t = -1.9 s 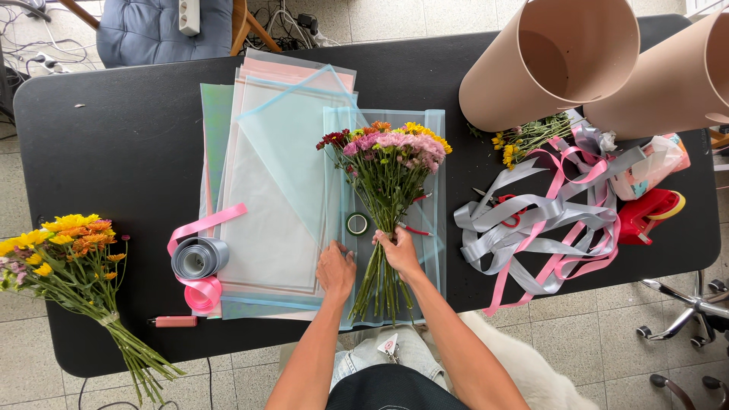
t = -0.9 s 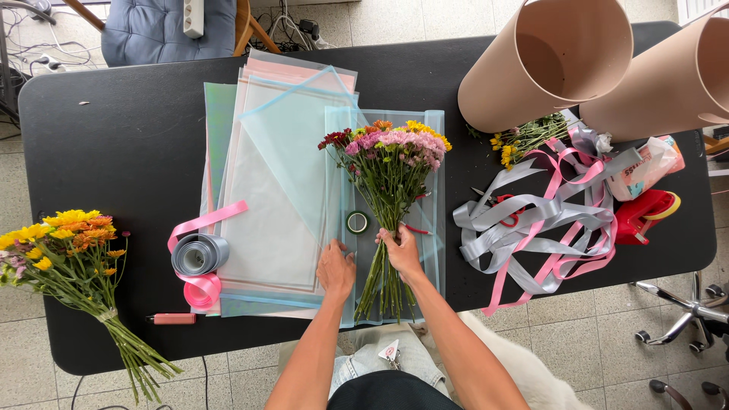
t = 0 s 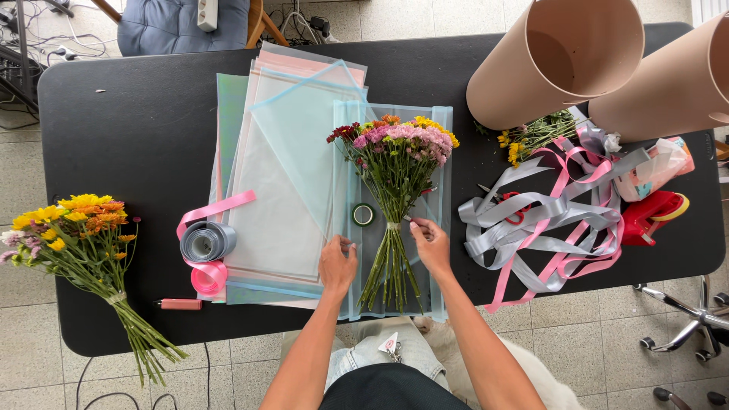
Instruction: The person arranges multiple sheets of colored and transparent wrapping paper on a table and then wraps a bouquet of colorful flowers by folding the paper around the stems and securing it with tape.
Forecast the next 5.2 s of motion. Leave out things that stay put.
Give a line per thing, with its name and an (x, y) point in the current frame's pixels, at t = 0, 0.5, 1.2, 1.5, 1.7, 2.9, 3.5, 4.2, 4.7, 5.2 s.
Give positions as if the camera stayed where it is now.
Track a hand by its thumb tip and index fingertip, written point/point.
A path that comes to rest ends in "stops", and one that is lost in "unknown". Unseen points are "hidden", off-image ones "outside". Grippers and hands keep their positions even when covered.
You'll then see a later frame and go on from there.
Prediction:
green tape roll: (362, 214) (362, 214) (362, 219) (348, 215) (315, 220) stops
red-handled pruning shears: (417, 212) (417, 212) (417, 212) (417, 212) (417, 212) (417, 216) (439, 214) (442, 210) (444, 197) (463, 168)
left hand: (352, 247)/(348, 247) (355, 250)/(359, 244) (353, 222)/(350, 227) (345, 224)/(346, 225) (307, 231)/(305, 234) (402, 215)/(365, 219) stops
right hand: (410, 225)/(413, 220) (415, 227)/(415, 219) (408, 226)/(406, 225) (364, 251)/(352, 237) (358, 250)/(351, 236) (422, 222)/(420, 220) (445, 232)/(441, 233) (439, 224)/(443, 218) (441, 229)/(440, 216) (440, 220)/(452, 199)

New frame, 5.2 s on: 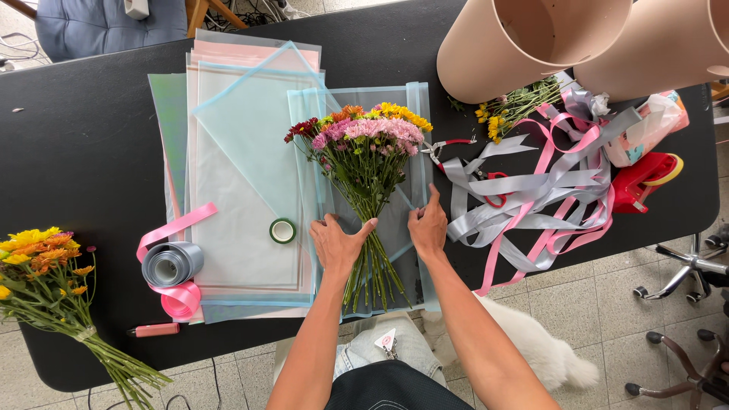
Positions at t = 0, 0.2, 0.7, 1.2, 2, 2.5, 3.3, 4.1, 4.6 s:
red-handled pruning shears: (441, 153) (441, 153) (442, 151) (460, 134) stops
left hand: (375, 219)/(337, 222) (376, 220)/(337, 221) (377, 220)/(337, 221) (377, 218)/(338, 221) (328, 211)/(315, 208) (329, 200)/(320, 207) (321, 184)/(322, 191) (312, 166)/(314, 166) (320, 179)/(307, 172)
right hand: (421, 210)/(432, 186) (409, 208)/(420, 202) (418, 189)/(435, 165) (409, 198)/(421, 194) (417, 199)/(421, 198) (417, 192)/(420, 192) (418, 178)/(419, 176) stops

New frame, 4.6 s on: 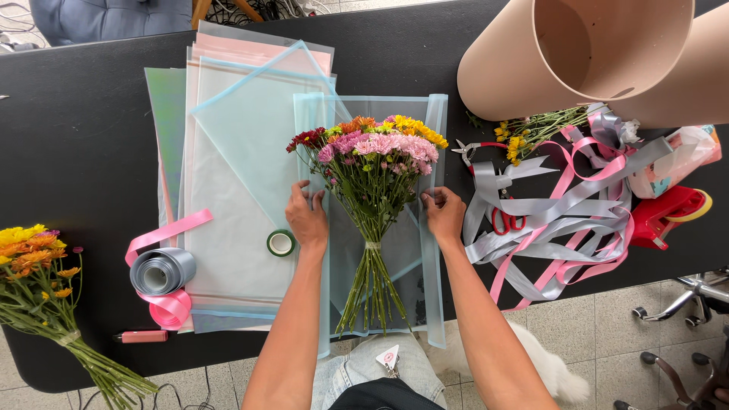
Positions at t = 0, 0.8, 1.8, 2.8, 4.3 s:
left hand: (319, 192)/(306, 183) (324, 214)/(317, 194) (308, 174)/(309, 175) (318, 209)/(293, 200) (376, 230)/(342, 219)
right hand: (425, 196)/(426, 193) (420, 204)/(426, 186) (421, 201)/(428, 189) (428, 204)/(445, 196) (401, 220)/(401, 217)

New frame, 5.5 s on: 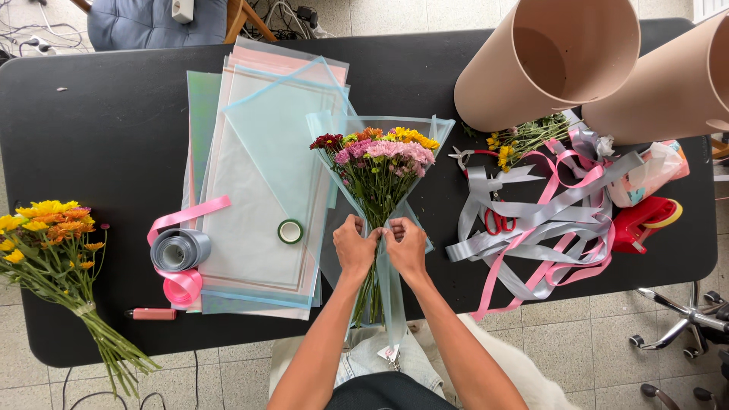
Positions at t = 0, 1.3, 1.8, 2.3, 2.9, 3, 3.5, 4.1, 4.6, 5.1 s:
left hand: (381, 229)/(363, 227) (365, 240)/(361, 240) (363, 240)/(360, 241) (358, 239)/(359, 243) (360, 235)/(357, 242) (360, 236)/(359, 242) (361, 236)/(362, 240) (366, 236)/(358, 232) stops
right hand: (387, 230)/(388, 225) (369, 239)/(368, 232) (368, 236)/(372, 234) (361, 232)/(365, 234) (362, 249)/(354, 249) (366, 247)/(356, 256) (367, 248)/(364, 237) (364, 253)/(368, 243) (373, 280)/(371, 268) (381, 302)/(381, 298)

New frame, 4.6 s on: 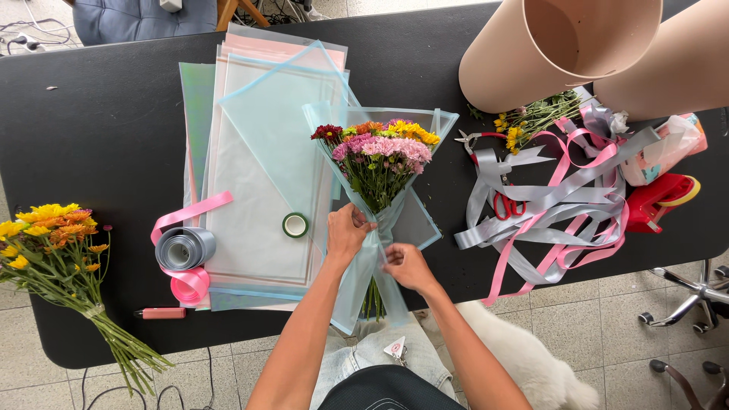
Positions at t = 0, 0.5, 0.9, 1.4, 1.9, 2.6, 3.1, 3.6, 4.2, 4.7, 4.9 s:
bouquet of pink, red, orange and yellow flowers: (375, 181) (375, 181) (376, 180) (379, 178) (379, 178) (376, 177) (377, 177) (381, 173) (384, 175) (389, 173) (398, 174)
translucent blue wrapping sheet with folded edges: (376, 216) (377, 217) (377, 216) (379, 215) (378, 214) (378, 212) (377, 214) (381, 212) (385, 214) (392, 216) (402, 220)
left hand: (374, 224)/(361, 223) (375, 225)/(362, 223) (376, 224)/(359, 222) (379, 225)/(372, 226) (373, 225)/(374, 226) (372, 218)/(361, 220) (373, 220)/(345, 205) (386, 216)/(376, 203) (388, 222)/(377, 201) (399, 227)/(386, 206) (408, 231)/(394, 209)
right hand: (381, 269)/(379, 257) (391, 291)/(391, 287) (383, 233)/(384, 233) (382, 227)/(388, 224) (381, 224)/(386, 223) (377, 222)/(383, 223) (378, 224)/(396, 217) (378, 219)/(389, 212) (386, 223)/(392, 216) (403, 233)/(419, 213) (418, 244)/(430, 223)

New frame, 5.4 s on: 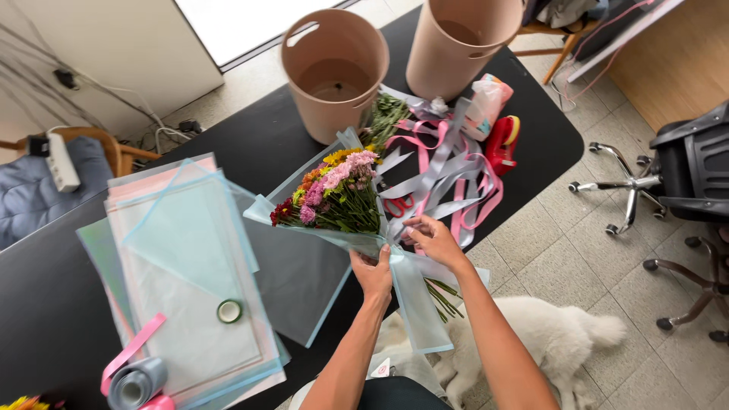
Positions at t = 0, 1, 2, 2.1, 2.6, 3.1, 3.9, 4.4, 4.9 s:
bouquet of pink, red, orange and yellow flowers: (347, 208) (407, 182) (403, 184) (402, 184) (379, 185) (287, 235) (276, 242) (267, 244) (270, 244)
translucent blue wrapping sheet with folded edges: (370, 239) (428, 213) (424, 217) (423, 217) (401, 220) (313, 264) (292, 273) stops
piece of clear adhesive tape: hidden (508, 151) (499, 171) (497, 175) (467, 185) (336, 249) (294, 280) (289, 283) (292, 278)
left hand: (387, 244)/(363, 236) (445, 213)/(420, 208) (439, 218)/(412, 211) (439, 216)/(411, 210) (414, 224)/(391, 216) (316, 265)/(296, 258) (300, 280)/(291, 285) (295, 281)/(286, 284) (298, 280)/(285, 276)
right hand: (408, 230)/(403, 222) (511, 151)/(508, 155) (498, 172)/(495, 186) (496, 176)/(497, 190) (471, 187)/(467, 189) (342, 249)/(344, 253) (295, 279)/(307, 282) (289, 278)/(306, 275) (298, 272)/(312, 269)

